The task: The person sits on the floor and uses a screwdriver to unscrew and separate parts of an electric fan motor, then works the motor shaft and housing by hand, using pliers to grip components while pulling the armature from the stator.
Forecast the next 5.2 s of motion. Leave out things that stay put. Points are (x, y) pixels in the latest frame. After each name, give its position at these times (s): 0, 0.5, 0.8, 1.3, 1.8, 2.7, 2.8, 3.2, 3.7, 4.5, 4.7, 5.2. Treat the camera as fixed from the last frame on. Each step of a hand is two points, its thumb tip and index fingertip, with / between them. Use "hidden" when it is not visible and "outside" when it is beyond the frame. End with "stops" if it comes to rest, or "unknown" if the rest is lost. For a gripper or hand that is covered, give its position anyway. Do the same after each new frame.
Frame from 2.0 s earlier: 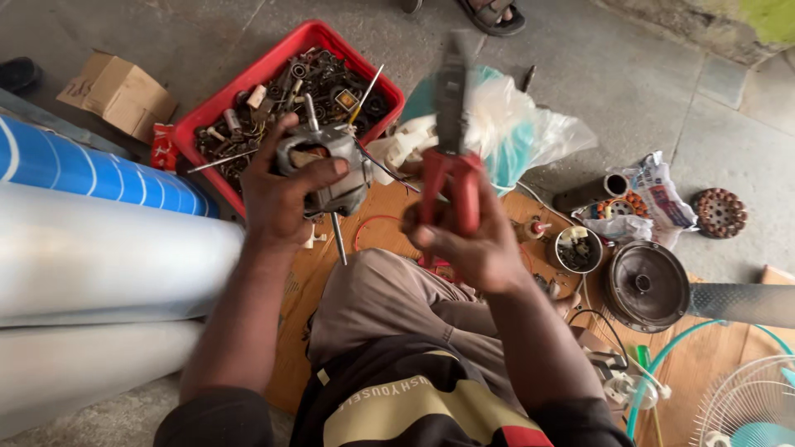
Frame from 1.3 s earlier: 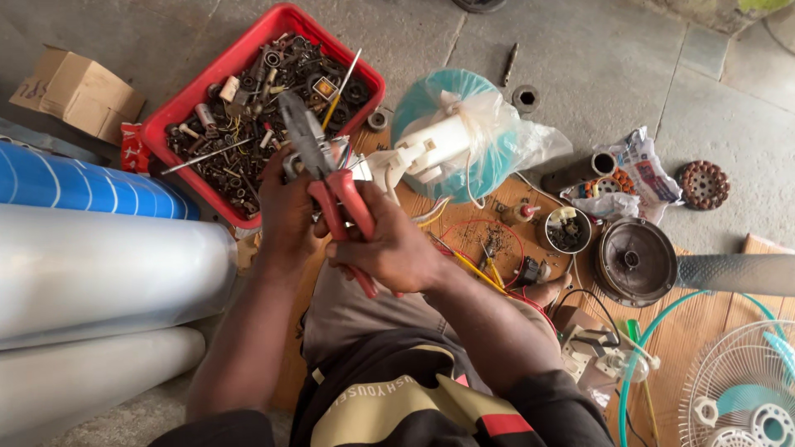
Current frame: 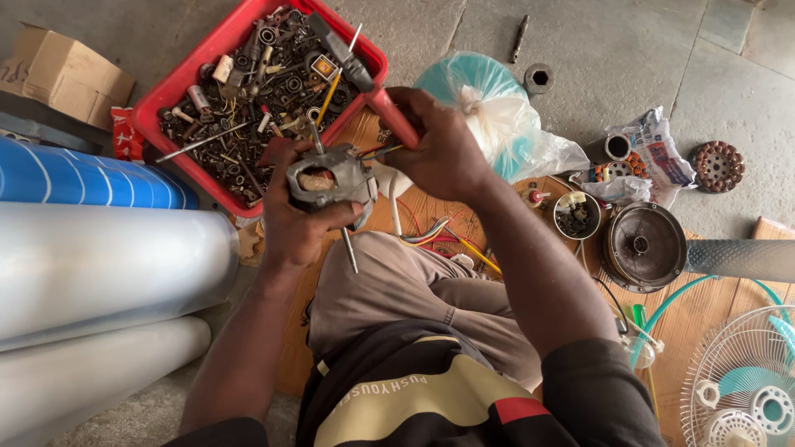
metal fan motor with attached teal base: (332, 184) (334, 187) (332, 171) (336, 144) (314, 157) (428, 136) (438, 137) (423, 104) (451, 110) (455, 114) (457, 113) (475, 135)
red-handled pliers: (373, 93) (400, 46) (471, 163) (480, 226) (417, 204) (499, 354) stops
left hand: (356, 207)/(322, 146) (356, 199)/(318, 152) (343, 173)/(315, 136) (349, 160)/(311, 107) (332, 155)/(297, 90) (421, 183)/(443, 61) (423, 184)/(452, 71) (412, 160)/(424, 45) (344, 166)/(335, 158) (337, 151)/(346, 178) (340, 156)/(351, 185) (348, 149)/(352, 188)
right hand: (377, 158)/(383, 94) (382, 97)/(412, 24) (528, 195)/(462, 188) (452, 216)/(419, 247) (454, 214)/(419, 253) (551, 354)/(555, 348) (569, 267)/(569, 252) (505, 108)/(514, 82) (528, 86)/(534, 74) (543, 79)/(545, 82) (522, 69)/(520, 107) (546, 103)/(552, 149)

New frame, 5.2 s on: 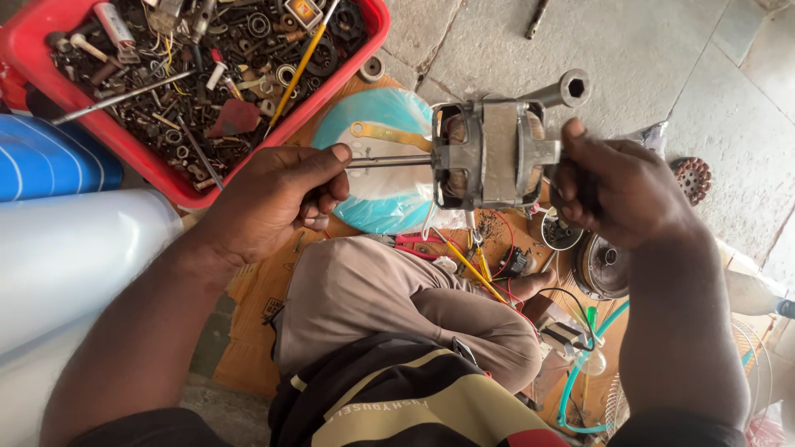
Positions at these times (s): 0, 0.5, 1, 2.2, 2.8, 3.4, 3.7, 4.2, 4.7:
metal fan motor with attached teal base: (493, 154) (511, 163) (506, 168) (476, 157) (517, 134) (536, 127) (524, 127) (462, 135) (521, 164)
red-handled pliers: (470, 356) (470, 356) (470, 356) (470, 356) (470, 356) (470, 356) (470, 356) (471, 359) (584, 347)
left hand: (339, 150)/(339, 196) (358, 169)/(363, 193) (355, 170)/(355, 154) (500, 155)/(469, 83) (547, 130)/(531, 111) (564, 120)/(550, 105) (592, 142)/(548, 56) (495, 215)/(448, 71) (529, 216)/(547, 107)
right hand: (574, 125)/(569, 179) (601, 145)/(589, 192) (574, 187)/(563, 171) (529, 201)/(507, 229) (596, 148)/(535, 143) (625, 93)/(544, 80) (563, 240)/(546, 239) (476, 391)/(477, 386) (542, 383)/(559, 353)

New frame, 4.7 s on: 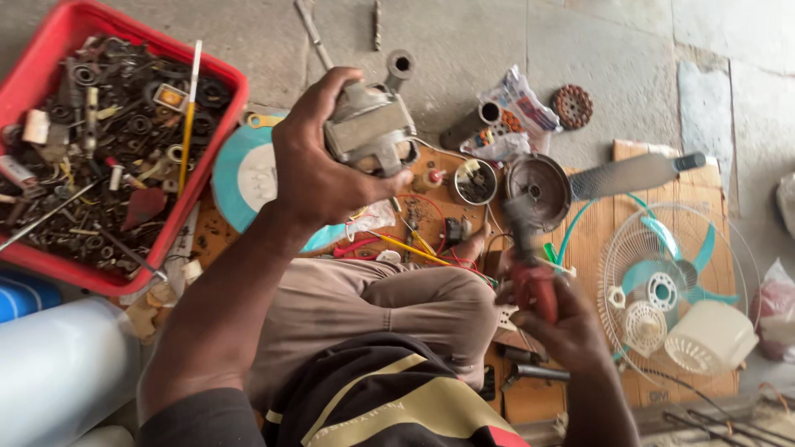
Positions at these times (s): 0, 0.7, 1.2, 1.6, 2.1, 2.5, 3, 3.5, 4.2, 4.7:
metal fan motor with attached teal base: (370, 129) (443, 148) (400, 120) (339, 129) (335, 124) (341, 122) (339, 117) (344, 122) (341, 124) (348, 120)
red-handled pliers: (529, 267) (604, 220) (492, 283) (449, 337) (413, 341) stops
left hand: (405, 169)/(358, 76) (444, 194)/(459, 91) (428, 168)/(398, 62) (386, 157)/(307, 90) (275, 131)/(216, 96) (228, 161)/(217, 163) (224, 162)/(228, 163) (216, 154)/(234, 191) (226, 157)/(224, 155) (233, 146)/(250, 177)
right hand: (516, 319)/(522, 287) (555, 260)/(532, 261) (491, 310)/(481, 325) (457, 349)/(463, 347) (392, 130)/(385, 116) (407, 101)/(410, 74) (406, 87)/(414, 63) (410, 77)/(412, 70) (406, 104)/(415, 72) (411, 84)/(416, 75)

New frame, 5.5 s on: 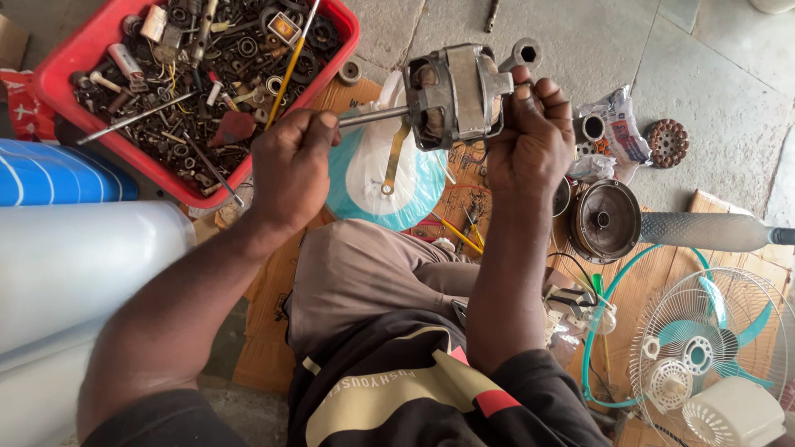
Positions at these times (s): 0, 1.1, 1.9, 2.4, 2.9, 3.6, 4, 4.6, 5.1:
metal fan motor with attached teal base: (453, 96) (397, 105) (511, 156) (508, 161) (491, 155) (436, 120) (448, 102) (460, 98) (465, 98)
red-handled pliers: (460, 317) (460, 317) (581, 252) (633, 269) (494, 297) (491, 316) stops
left hand: (331, 113)/(334, 134) (389, 98)/(390, 83) (530, 185)/(519, 129) (526, 207)/(514, 138) (498, 188)/(510, 125) (442, 122)/(436, 97) (416, 119)/(408, 104) (340, 90)/(336, 78) (349, 89)/(346, 97)
right hand: (525, 89)/(542, 81) (476, 350)/(496, 362) (589, 292)/(545, 276) (577, 277)/(553, 280) (496, 315)/(480, 332) (491, 175)/(498, 150) (489, 136)/(486, 123) (522, 96)/(535, 68) (530, 85)/(545, 66)

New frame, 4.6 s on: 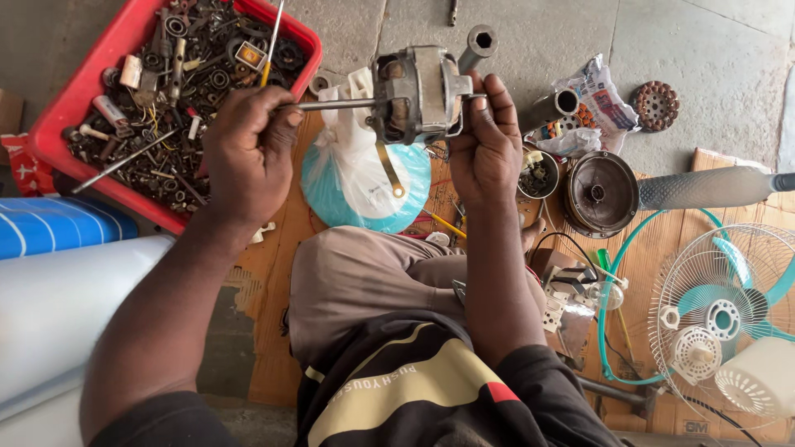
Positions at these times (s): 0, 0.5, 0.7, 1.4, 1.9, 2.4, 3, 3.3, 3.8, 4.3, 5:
metal fan motor with attached teal base: (419, 94) (426, 93) (429, 88) (433, 111) (433, 106) (429, 109) (431, 108) (416, 105) (436, 103) (434, 100) (435, 92)
left hand: (300, 106)/(294, 95) (309, 103)/(309, 112) (315, 101)/(305, 127) (273, 122)/(299, 114) (284, 85)/(301, 86) (255, 123)/(275, 104) (263, 95)/(287, 88) (279, 107)/(278, 101) (310, 113)/(302, 99) (308, 136)/(305, 129) (314, 128)/(321, 157)
right hand: (482, 82)/(492, 53) (491, 70)/(503, 49) (491, 68)/(499, 53) (492, 121)/(485, 106) (498, 122)/(496, 112) (498, 122)/(487, 114) (501, 129)/(489, 124) (486, 113)/(478, 102) (501, 110)/(504, 93) (498, 95)/(510, 67) (502, 74)/(514, 80)

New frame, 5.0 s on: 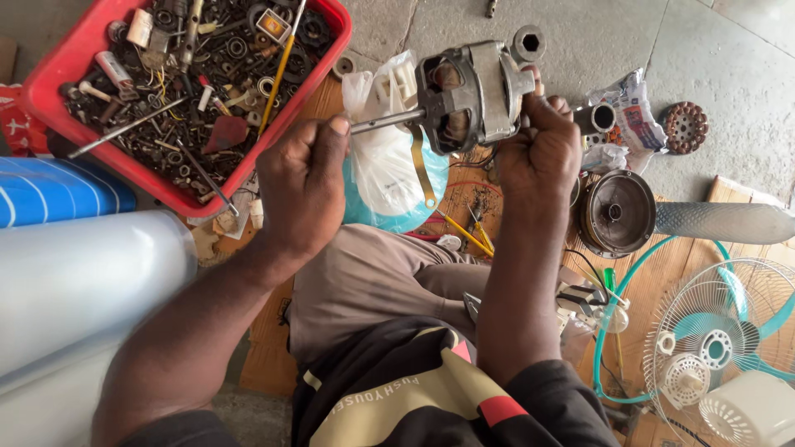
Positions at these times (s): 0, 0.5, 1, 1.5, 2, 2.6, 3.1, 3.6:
metal fan motor with attached teal base: (472, 94) (459, 93) (459, 90) (445, 106) (456, 113) (385, 92) (364, 85) (428, 101)
long yellow screwdriver with green handle: (468, 237) (468, 237) (468, 237) (468, 237) (468, 237) (507, 240) (612, 252) (550, 266)
left hand: (341, 120)/(344, 151) (342, 139)/(338, 127) (340, 122)/(335, 134) (375, 39)/(346, 32) (481, 158)/(456, 22) (410, 124)/(390, 45) (394, 131)/(374, 53) (468, 123)/(439, 56)
right hand: (541, 81)/(552, 90) (530, 60)/(540, 36) (532, 56)/(552, 33) (505, 129)/(525, 125) (531, 249)/(526, 241) (509, 267)/(516, 270) (586, 340)/(575, 316) (565, 357)/(574, 326)

